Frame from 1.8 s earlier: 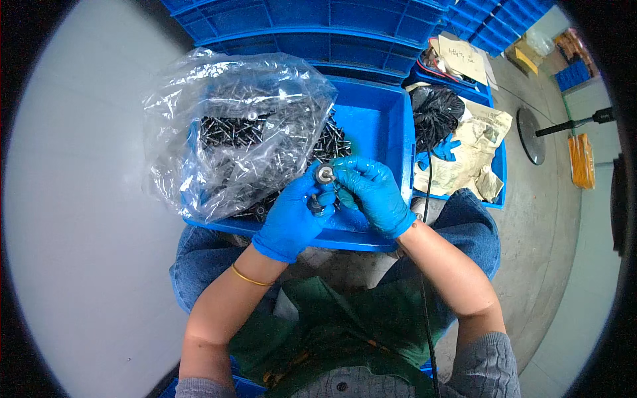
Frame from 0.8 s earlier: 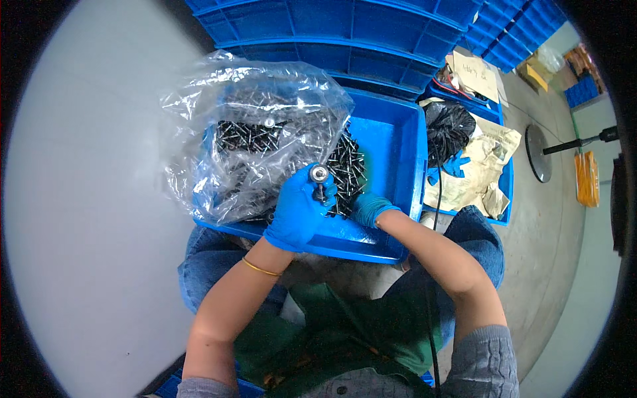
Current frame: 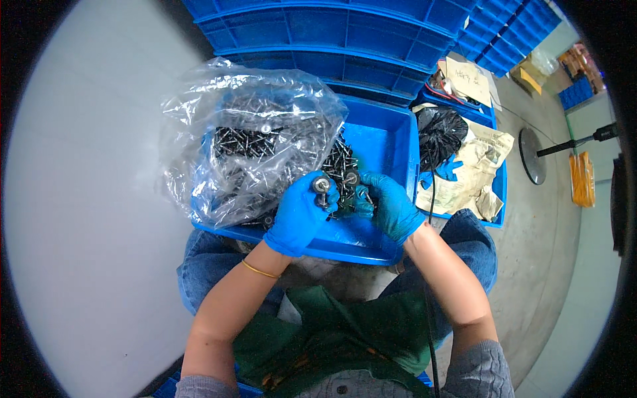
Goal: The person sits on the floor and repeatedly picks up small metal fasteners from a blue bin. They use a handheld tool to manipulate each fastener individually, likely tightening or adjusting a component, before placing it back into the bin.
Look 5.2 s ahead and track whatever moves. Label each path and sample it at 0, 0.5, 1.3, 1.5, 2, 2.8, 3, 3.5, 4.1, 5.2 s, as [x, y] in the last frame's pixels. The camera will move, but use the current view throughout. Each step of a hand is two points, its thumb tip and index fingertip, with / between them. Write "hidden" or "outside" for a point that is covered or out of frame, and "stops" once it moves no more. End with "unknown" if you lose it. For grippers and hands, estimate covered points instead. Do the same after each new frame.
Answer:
handful of dark metal fasteners: [322, 201] [319, 201] [306, 192] [317, 195] [320, 201] [326, 210] [322, 197] [312, 197] [326, 207] [315, 209]
round-headed metal fastener: [351, 178] [359, 183] [349, 180] [347, 179] [340, 177] [341, 186] hidden hidden hidden hidden
round-headed metal fastener: hidden hidden hidden hidden hidden hidden hidden hidden [343, 187] [325, 190]
left hand: [315, 175]/[323, 184] [330, 189]/[336, 187] [310, 172]/[319, 170] [342, 194]/[336, 182] [338, 189]/[342, 189] [332, 187]/[343, 188] [325, 172]/[338, 176] [316, 173]/[323, 172] [329, 184]/[339, 176] [327, 199]/[338, 187]
right hand: [361, 173]/[357, 181] [365, 175]/[354, 189] [361, 155]/[354, 164] [359, 157]/[347, 160] [350, 178]/[343, 164] [343, 185]/[330, 176] [363, 155]/[352, 163] [364, 197]/[363, 194] [346, 196]/[339, 180] [338, 188]/[331, 184]

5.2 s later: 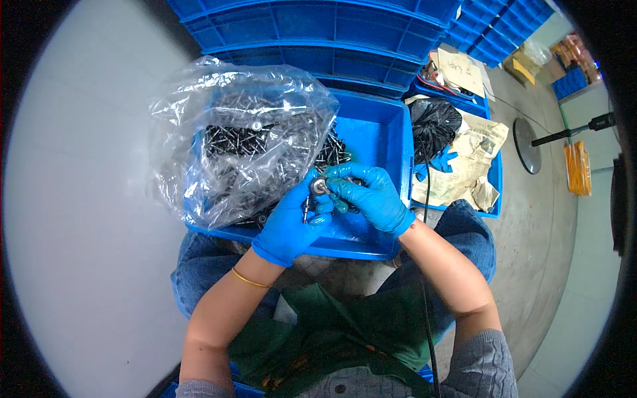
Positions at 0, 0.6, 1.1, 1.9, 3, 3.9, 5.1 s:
handful of dark metal fasteners: [309, 206] [307, 202] [301, 191] [309, 196] [315, 207] [308, 194] [322, 187]
bunch of assembled metal fasteners: hidden hidden hidden [369, 199] [356, 187] [360, 183] [379, 186]
round-headed metal fastener: [318, 186] [313, 182] [302, 172] [316, 181] hidden hidden hidden
round-headed metal fastener: hidden hidden hidden [350, 174] [323, 183] hidden hidden
left hand: [321, 195]/[331, 183] [308, 179]/[317, 181] [294, 163]/[302, 171] [308, 168]/[319, 172] [333, 209]/[336, 184] [313, 170]/[323, 169] [345, 189]/[347, 168]
right hand: [331, 184]/[324, 180] [349, 151]/[333, 153] [351, 170]/[351, 171] [358, 170]/[363, 186] [332, 186]/[327, 178] [352, 161]/[338, 162] [372, 157]/[371, 172]

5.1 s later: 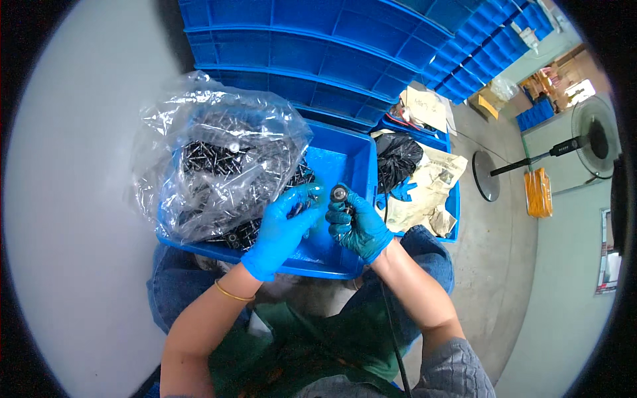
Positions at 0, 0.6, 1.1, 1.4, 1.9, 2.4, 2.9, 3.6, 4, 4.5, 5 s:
handful of dark metal fasteners: [297, 209] [305, 226] [298, 227] [299, 230] [278, 213] [280, 213] [293, 209] [292, 212] [292, 221] [293, 231] [295, 230]
bunch of assembled metal fasteners: [347, 210] [338, 206] [333, 219] [332, 228] [332, 225] [332, 222] [333, 219] [330, 224] [330, 219] [331, 216] [339, 198]
round-headed metal fastener: [339, 193] [320, 198] [311, 207] hidden hidden hidden hidden hidden hidden hidden hidden
left hand: [318, 212]/[320, 193] [304, 202]/[315, 197] [302, 204]/[313, 202] [302, 206]/[311, 205] [283, 192]/[289, 191] [287, 192]/[291, 191] [316, 204]/[317, 201] [313, 212]/[315, 206] [308, 209]/[310, 205] [296, 208]/[308, 201] [300, 211]/[308, 206]
right hand: [343, 184]/[341, 198] [318, 203]/[318, 191] [322, 205]/[314, 198] [319, 201]/[309, 201] [307, 153]/[307, 153] [315, 169]/[319, 167] [328, 196]/[321, 206] [324, 203]/[319, 212] [328, 199]/[323, 200] [313, 217]/[310, 201] [337, 175]/[327, 178]

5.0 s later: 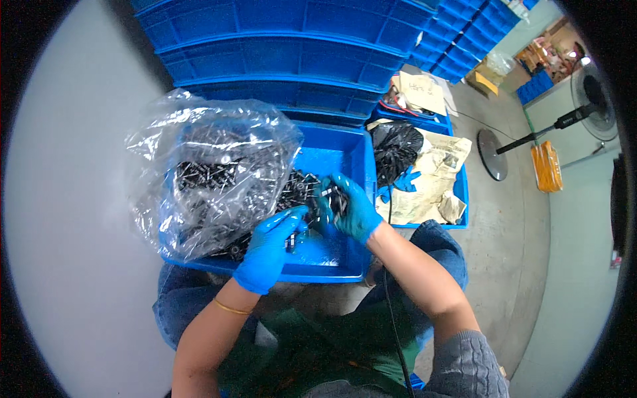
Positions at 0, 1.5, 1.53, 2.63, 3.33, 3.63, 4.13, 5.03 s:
handful of dark metal fasteners: [293, 240] hidden hidden hidden [297, 236] [288, 225] [299, 234] [294, 240]
bunch of assembled metal fasteners: [336, 201] [343, 221] [342, 221] hidden [330, 212] [331, 210] [329, 215] [331, 219]
left hand: [296, 220]/[305, 213] [309, 220]/[317, 210] [313, 219]/[319, 208] [296, 222]/[304, 211] [298, 219]/[304, 212] [309, 223]/[305, 205] [295, 214]/[300, 211] [299, 224]/[308, 212]
right hand: [331, 177]/[321, 182] [322, 221]/[319, 207] [321, 224]/[316, 210] [310, 224]/[307, 209] [313, 218]/[308, 201] [314, 216]/[308, 198] [313, 219]/[310, 198] [310, 226]/[307, 210]

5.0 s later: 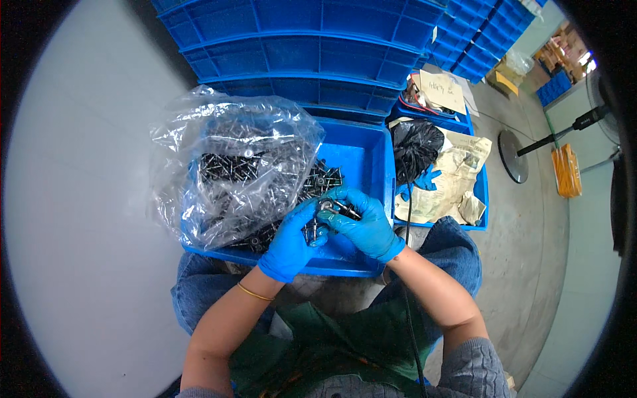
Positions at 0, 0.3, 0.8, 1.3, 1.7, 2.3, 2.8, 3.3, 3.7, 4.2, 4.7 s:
handful of dark metal fasteners: [312, 231] [308, 231] [308, 231] [288, 210] [282, 211] [307, 219] [311, 232] [312, 235] [311, 230] [310, 226] [311, 216]
bunch of assembled metal fasteners: [347, 210] [351, 212] [341, 215] [358, 171] [355, 176] [349, 186] [346, 210] [352, 203] [354, 212] [356, 221] [350, 229]
left hand: [317, 215]/[326, 203] [315, 225]/[321, 206] [313, 208]/[325, 205] [288, 190]/[299, 188] [282, 189]/[291, 188] [307, 197]/[314, 195] [313, 208]/[324, 201] [319, 213]/[330, 212] [317, 209]/[326, 211] [313, 199]/[321, 202] [335, 213]/[335, 195]
right hand: [327, 216]/[325, 201] [329, 215]/[323, 207] [332, 201]/[320, 198] [347, 162]/[345, 163] [327, 187]/[328, 179] [330, 191]/[327, 182] [321, 217]/[321, 194] [332, 208]/[327, 205] [332, 217]/[328, 203] [351, 190]/[339, 199] [342, 198]/[332, 206]

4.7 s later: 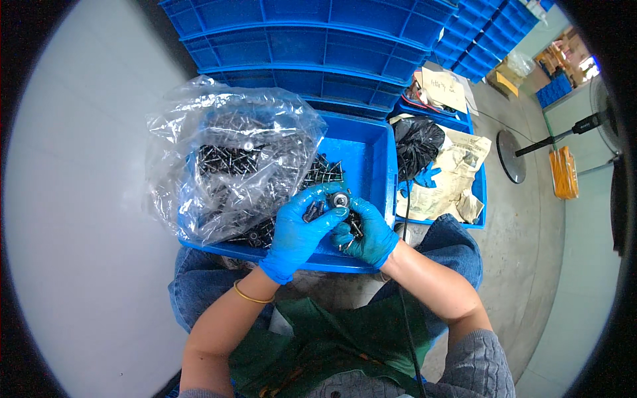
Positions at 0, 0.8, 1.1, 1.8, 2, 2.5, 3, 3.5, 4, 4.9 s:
handful of dark metal fasteners: [314, 211] [319, 219] [316, 221] [291, 210] [278, 210] [290, 209] [271, 202] [277, 205] [317, 213] [308, 213]
bunch of assembled metal fasteners: [353, 225] [346, 212] [346, 214] [455, 202] [488, 236] [433, 292] hidden hidden hidden hidden
round-headed metal fastener: hidden hidden hidden hidden hidden hidden hidden hidden [332, 185] [330, 209]
left hand: [338, 209]/[339, 190] [321, 200]/[323, 200] [314, 199]/[318, 199] [285, 192]/[297, 192] [269, 191]/[283, 191] [274, 194]/[284, 186] [259, 183]/[273, 171] [274, 183]/[281, 176] [312, 193]/[320, 185] [322, 211]/[324, 204]
right hand: [345, 193]/[334, 201] [337, 191]/[328, 194] [333, 200]/[323, 190] [448, 187]/[430, 168] [486, 225]/[479, 219] [432, 287]/[429, 285] [485, 221]/[481, 216] [329, 155]/[330, 152] [343, 191]/[337, 182] [337, 213]/[329, 200]

